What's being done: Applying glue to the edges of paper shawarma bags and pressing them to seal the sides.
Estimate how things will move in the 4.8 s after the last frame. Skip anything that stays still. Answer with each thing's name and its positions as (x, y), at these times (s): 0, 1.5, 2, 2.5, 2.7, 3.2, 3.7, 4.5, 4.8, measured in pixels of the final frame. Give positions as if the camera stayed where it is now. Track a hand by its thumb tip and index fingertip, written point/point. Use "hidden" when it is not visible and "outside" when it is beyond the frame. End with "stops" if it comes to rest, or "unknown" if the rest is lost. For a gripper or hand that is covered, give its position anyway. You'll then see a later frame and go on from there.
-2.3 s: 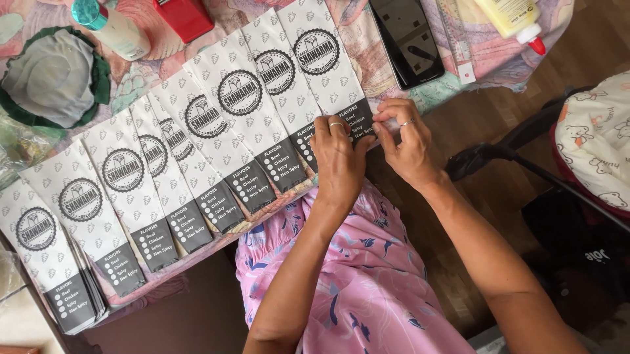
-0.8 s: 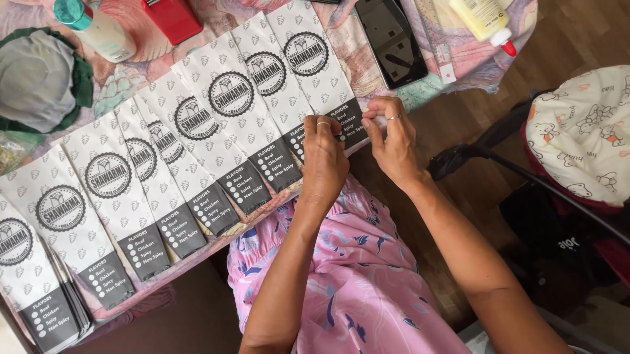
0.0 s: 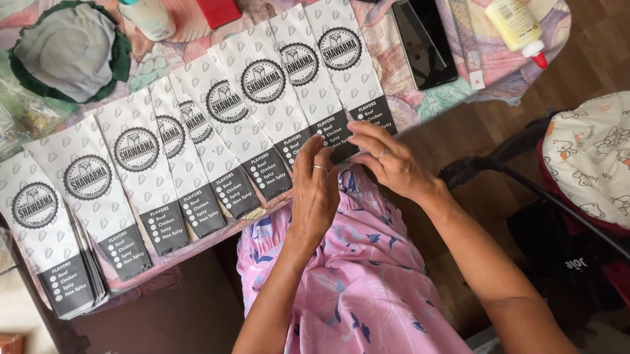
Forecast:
left hand: (338, 167)/(334, 151) (329, 159)/(319, 161) (325, 154)/(315, 153) (324, 161)/(314, 148) (324, 161)/(317, 148) (325, 160)/(325, 147) (300, 182)/(294, 168) (307, 178)/(304, 178) (306, 171)/(304, 179)
right hand: (352, 157)/(348, 137) (343, 147)/(352, 148) (342, 140)/(342, 134) (347, 140)/(350, 131) (342, 146)/(354, 131) (356, 150)/(350, 130) (322, 172)/(314, 158) (324, 167)/(323, 167) (319, 162)/(323, 165)

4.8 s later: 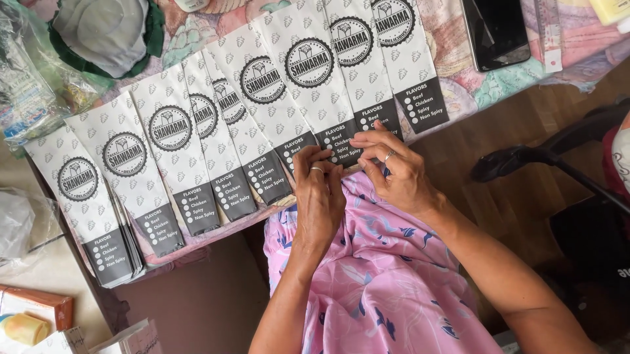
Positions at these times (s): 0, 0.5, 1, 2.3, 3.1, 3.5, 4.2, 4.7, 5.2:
white and black shawarma bag: (273, 104) (273, 104) (273, 104) (283, 114) (285, 108) (282, 108) (280, 113) (279, 111) (285, 107)
left hand: (340, 164)/(338, 173) (341, 167)/(329, 169) (349, 164)/(331, 155) (310, 194)/(308, 191) (306, 184)/(295, 182) (299, 182)/(293, 176) (299, 187)/(293, 178) (300, 185)/(297, 174) (300, 191)/(304, 189)
right hand: (356, 156)/(361, 160) (356, 146)/(359, 141) (359, 145)/(361, 140) (327, 183)/(326, 180) (316, 174)/(326, 169) (335, 170)/(323, 164) (331, 174)/(322, 165) (321, 176)/(315, 160) (328, 170)/(313, 160)

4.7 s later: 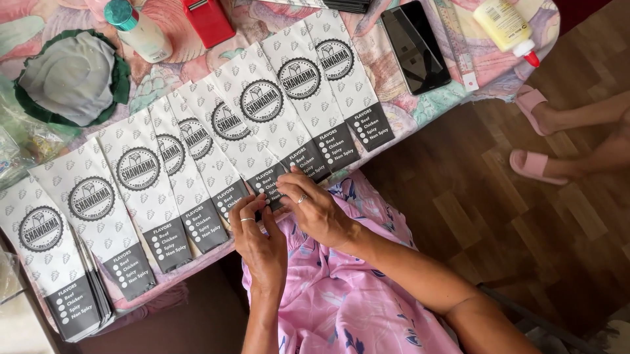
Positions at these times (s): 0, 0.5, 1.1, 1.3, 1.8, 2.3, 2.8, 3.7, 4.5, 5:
white and black shawarma bag: (180, 178) (180, 178) (180, 178) (180, 178) (180, 178) (180, 178) (180, 178) (180, 178) (191, 185) (194, 183)
left hand: (266, 210)/(261, 200) (266, 216)/(270, 213) (250, 235)/(241, 228) (249, 237)/(249, 234) (247, 229)/(249, 234) (250, 229)/(238, 235) (250, 221)/(237, 223) (225, 252)/(210, 245) (223, 258)/(228, 254) (223, 255)/(228, 251)
right hand: (286, 199)/(278, 186) (291, 193)/(275, 186) (260, 225)/(252, 216) (265, 223)/(262, 220) (261, 218)/(269, 220) (256, 217)/(257, 212) (259, 214)/(253, 213) (258, 219)/(242, 211) (239, 243)/(236, 242) (240, 239)/(241, 239)

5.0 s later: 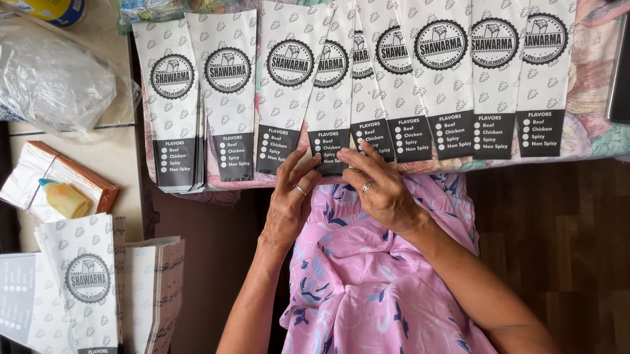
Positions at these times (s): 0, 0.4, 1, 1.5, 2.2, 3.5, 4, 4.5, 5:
left hand: (315, 178)/(320, 176) (320, 167)/(317, 173) (312, 163)/(311, 160) (313, 156)/(302, 148) (296, 167)/(291, 146) (277, 177)/(283, 174) (284, 165)/(282, 171) (278, 161)/(267, 167) (260, 163)/(260, 154)
right hand: (344, 171)/(343, 171) (340, 164)/(346, 171) (342, 161)/(340, 162) (351, 157)/(340, 156) (349, 165)/(337, 152) (301, 173)/(304, 172) (302, 163)/(311, 171) (299, 163)/(302, 166) (290, 164)/(285, 157)

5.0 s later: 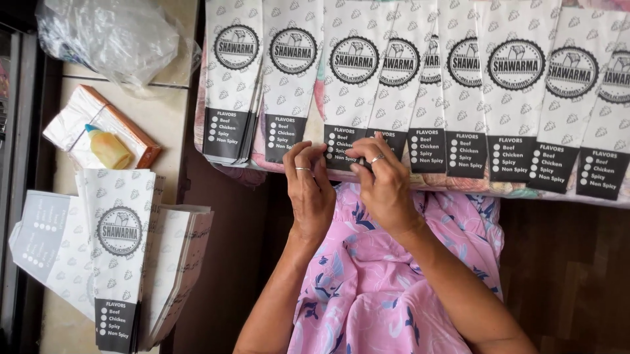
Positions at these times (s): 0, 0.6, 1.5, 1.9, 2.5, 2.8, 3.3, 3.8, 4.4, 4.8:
white and black shawarma bag: (612, 108) (612, 108) (612, 108) (612, 108) (612, 108) (612, 108) (612, 108) (623, 118) (569, 138) (574, 143)
white and black shawarma bag: (566, 101) (566, 101) (566, 101) (566, 101) (566, 101) (566, 101) (566, 101) (566, 101) (541, 127) (541, 132)
white and black shawarma bag: (514, 93) (514, 93) (514, 93) (514, 93) (514, 93) (514, 93) (514, 93) (514, 93) (498, 112) (500, 114)
white and black shawarma bag: (466, 90) (466, 90) (466, 90) (466, 90) (466, 90) (466, 90) (466, 90) (466, 90) (457, 108) (457, 110)
white and black shawarma bag: (396, 89) (396, 89) (396, 89) (396, 89) (396, 89) (396, 89) (396, 89) (396, 89) (422, 113) (424, 114)
white and black shawarma bag: (350, 88) (355, 89) (354, 91) (354, 91) (354, 91) (354, 91) (354, 91) (354, 91) (385, 100) (389, 102)
white and black shawarma bag: (290, 79) (290, 79) (298, 84) (299, 85) (298, 86) (300, 85) (311, 89) (314, 95) (351, 94) (354, 95)
left hand: (321, 156)/(324, 147) (298, 162)/(306, 155) (278, 165)/(283, 161) (286, 157)/(280, 163) (277, 150)/(270, 152) (295, 153)/(274, 146) (276, 153)/(286, 148) (340, 144)/(312, 109) (392, 145)/(367, 105) (400, 155)/(391, 126)
right hand: (348, 162)/(347, 156) (353, 161)/(349, 152) (303, 166)/(305, 164) (302, 157)/(308, 163) (305, 158)/(296, 149) (306, 158)/(298, 146) (344, 167)/(334, 145) (583, 166)/outside (520, 171)/(562, 136) (481, 189)/(494, 171)

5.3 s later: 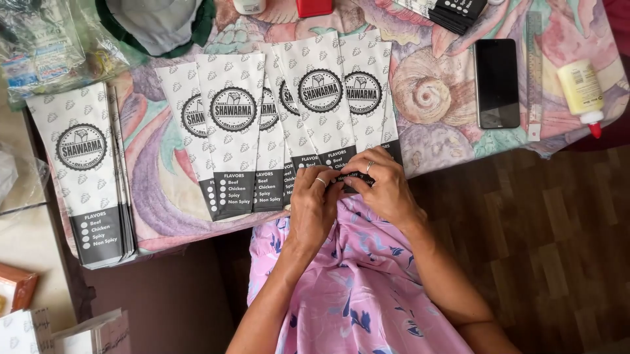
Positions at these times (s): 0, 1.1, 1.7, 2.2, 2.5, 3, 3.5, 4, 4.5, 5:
white and black shawarma bag: (390, 123) (387, 115) (362, 100) hidden hidden hidden hidden hidden hidden hidden
white and black shawarma bag: (368, 118) (365, 117) (345, 113) (330, 115) (325, 112) (313, 125) stops
white and black shawarma bag: (327, 117) (323, 116) (307, 114) (298, 113) (296, 112) (295, 129) stops
white and black shawarma bag: (295, 123) (295, 123) (282, 124) hidden hidden hidden hidden hidden hidden hidden
white and black shawarma bag: (233, 137) (233, 137) (231, 133) (255, 131) (253, 130) (261, 143) stops
white and black shawarma bag: (199, 143) (199, 143) (194, 140) (226, 136) (228, 139) (233, 146) (237, 153) hidden hidden hidden
round green and grey cloth: (157, 18) (157, 18) (157, 18) (157, 18) (157, 18) (157, 18) (157, 18) (157, 18) (157, 18) outside
left hand: (343, 181)/(343, 175) (307, 178)/(311, 169) (239, 157)/(197, 145) (260, 151)/(216, 133) (265, 144)/(221, 130) (241, 142)/(210, 134) (215, 236)/(213, 237) (188, 228)/(209, 244) (161, 126)/(140, 116) (103, 16)/(108, 4)
right hand: (344, 179)/(341, 174) (377, 149)/(384, 133) (334, 145)/(364, 99) (317, 142)/(349, 85) (314, 139)/(346, 88) (317, 128)/(349, 76) (397, 180)/(418, 152) (413, 167)/(417, 155) (427, 155)/(441, 139) (447, 170)/(463, 151)

